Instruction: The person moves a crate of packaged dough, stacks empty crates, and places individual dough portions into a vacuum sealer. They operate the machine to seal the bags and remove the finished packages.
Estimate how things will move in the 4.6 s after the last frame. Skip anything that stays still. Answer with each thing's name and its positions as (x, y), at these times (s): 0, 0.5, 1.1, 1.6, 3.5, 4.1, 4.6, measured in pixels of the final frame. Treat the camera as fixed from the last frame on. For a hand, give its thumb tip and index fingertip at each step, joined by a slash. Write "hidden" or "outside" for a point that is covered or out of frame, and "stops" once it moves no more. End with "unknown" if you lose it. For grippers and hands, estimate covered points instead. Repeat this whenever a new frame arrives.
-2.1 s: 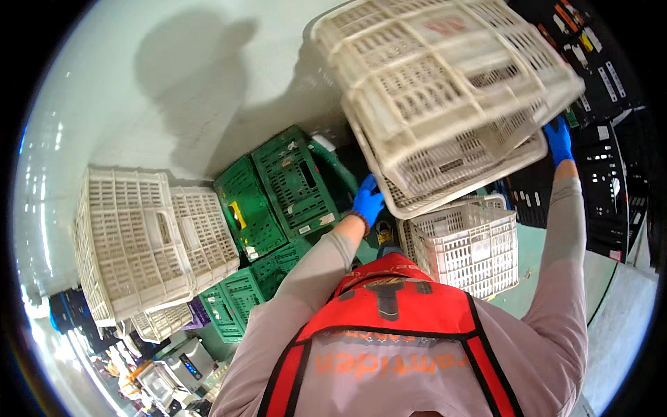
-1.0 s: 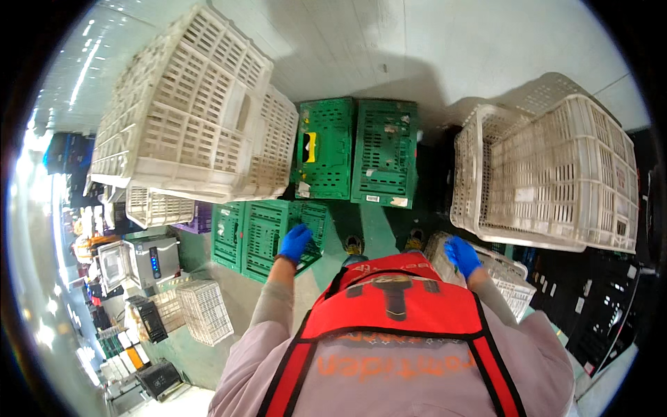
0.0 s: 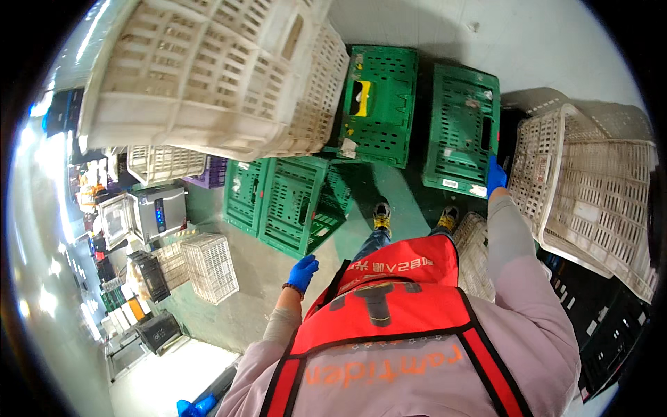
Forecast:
white crate with red lettering: (198, 68) (198, 68) (204, 52) (206, 34) (512, 396) (523, 374) (544, 336)
left hand: (315, 263)/(314, 257) (242, 214)/(243, 205) (181, 148)/(184, 140) (183, 147)/(202, 130) outside outside (508, 398)/(524, 392)
right hand: (492, 158)/(490, 165) (373, 28)/(365, 20) (307, 44)/(284, 53) (341, 59)/(309, 58) (435, 359)/(439, 353) (449, 397)/(456, 396) (478, 367)/(482, 358)

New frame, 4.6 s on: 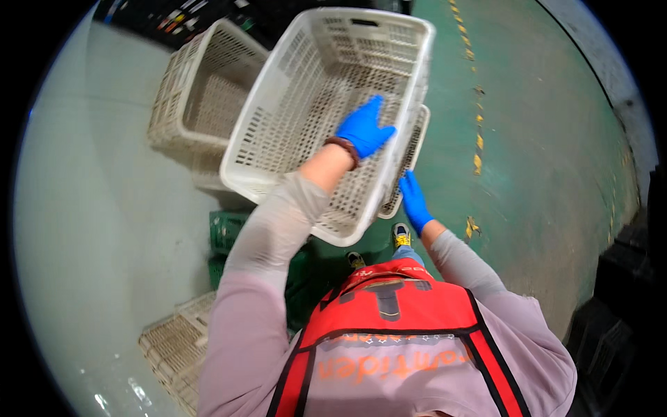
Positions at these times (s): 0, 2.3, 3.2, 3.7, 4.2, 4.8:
white crate with red lettering: (328, 120) (349, 115) stops
white slotted crate: hidden (184, 394) (302, 362) (374, 345) (447, 262) (480, 266)
left hand: (392, 128)/(381, 103) (248, 382)/(253, 382) (343, 372)/(333, 373) (393, 397)/(393, 396) (376, 387)/(374, 383) (384, 392)/(383, 389)
right hand: (402, 181)/(408, 171) (149, 382)/(127, 380) (237, 344)/(213, 336) (385, 335)/(376, 336) (479, 263)/(480, 261) (485, 292)/(486, 278)

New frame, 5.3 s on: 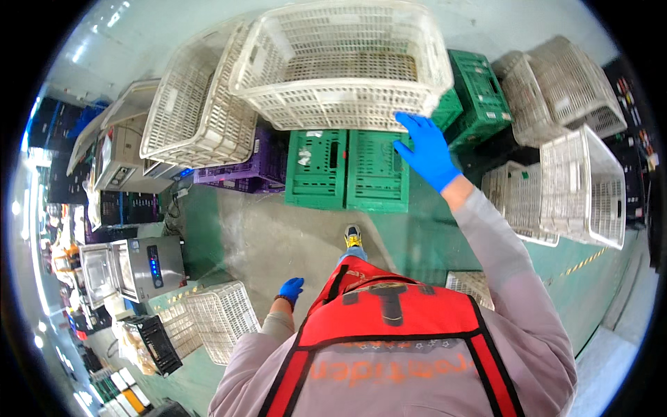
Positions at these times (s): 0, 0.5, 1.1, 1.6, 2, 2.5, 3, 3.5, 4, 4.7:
white slotted crate: (342, 68) (359, 76) (377, 94) (448, 101) (489, 160) (466, 191) (433, 207) (421, 174) stops
white slotted crate: (200, 104) (200, 104) (200, 104) (200, 104) (200, 104) (200, 104) (200, 104) (199, 98) (208, 85) (233, 70)
left hand: (302, 282)/(302, 278) (264, 256)/(266, 256) (274, 237)/(277, 234) (273, 250)/(275, 249) (283, 222)/(283, 222) (265, 242)/(265, 239) (174, 168)/(183, 171) (181, 149)/(188, 150) (159, 117)/(162, 111) (175, 97)/(169, 94)
right hand: (399, 144)/(400, 116) (431, 108)/(431, 96) (293, 138)/(315, 122) (550, 164)/(549, 151) (553, 203)/(544, 194) (487, 222)/(481, 220) (447, 191)/(445, 192) (228, 67)/(236, 69) (222, 98)/(235, 96) (233, 71)/(233, 86)

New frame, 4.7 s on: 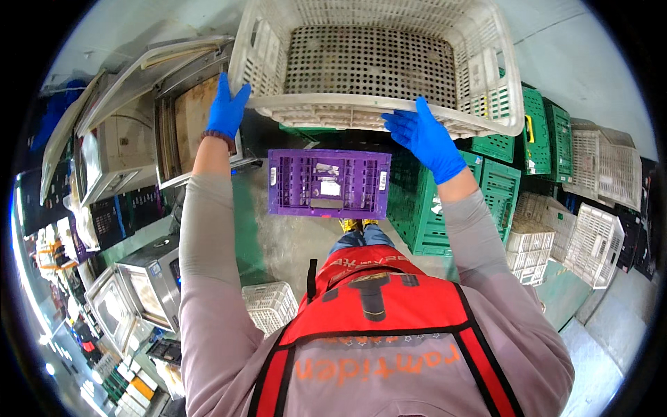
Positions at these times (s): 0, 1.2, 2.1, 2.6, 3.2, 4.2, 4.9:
white slotted crate: (370, 68) (389, 96) (389, 96) hidden hidden hidden hidden
purple plastic crate: (328, 183) (348, 174) (251, 227) hidden hidden hidden hidden
clear bag of dough: hidden hidden hidden hidden (189, 386) (138, 381) (118, 370)
left hand: (246, 89)/(224, 77) (320, 203)/(298, 196) (219, 307)/(223, 304) (217, 317)/(223, 316) (186, 394)/(192, 392) (143, 391)/(141, 390) (136, 389)/(135, 390)
right hand: (419, 100)/(395, 111) (406, 166)/(416, 147) (212, 198)/(211, 188) (116, 228)/(112, 223) (142, 301)/(140, 297) (131, 367)/(131, 366) (106, 360)/(107, 361)

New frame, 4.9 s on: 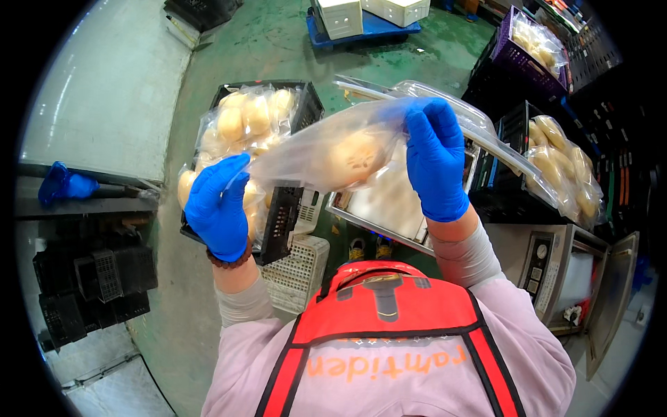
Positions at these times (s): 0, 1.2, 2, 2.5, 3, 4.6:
clear bag of dough: (349, 156) (402, 185) (395, 189) (397, 176) (389, 173) (408, 159)
clear vacuum sealer lid: (459, 120) (459, 120) (459, 120) (459, 120) (459, 120) (421, 146)
left hand: (241, 173)/(240, 164) (363, 192)/(370, 194) (374, 201)/(377, 201) (369, 193)/(372, 194) (358, 190)/(366, 190) (340, 117)/(335, 98)
right hand: (411, 115)/(407, 110) (392, 147)/(394, 147) (365, 147)/(363, 146) (383, 144)/(386, 149) (371, 142)/(362, 139) (495, 201)/(500, 188)

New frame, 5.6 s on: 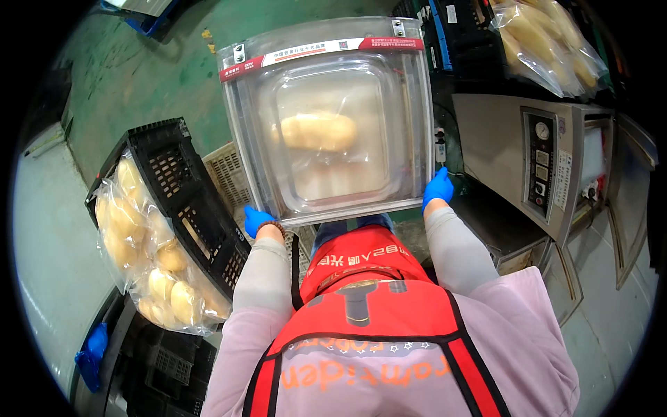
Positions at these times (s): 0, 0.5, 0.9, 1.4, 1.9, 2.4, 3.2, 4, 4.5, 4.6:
clear vacuum sealer lid: (331, 127) (329, 126) (329, 126) (330, 126) (331, 127) (329, 126) (329, 125) (323, 119) (336, 111) (339, 110)
left hand: (247, 207)/(259, 216) (248, 210)/(258, 218) (247, 209)/(258, 217) (248, 211)/(259, 217) (248, 210)/(259, 217) (248, 210)/(258, 217) (248, 211)/(256, 218) (249, 208)/(246, 210) (259, 206)/(271, 212) (265, 203)/(280, 209)

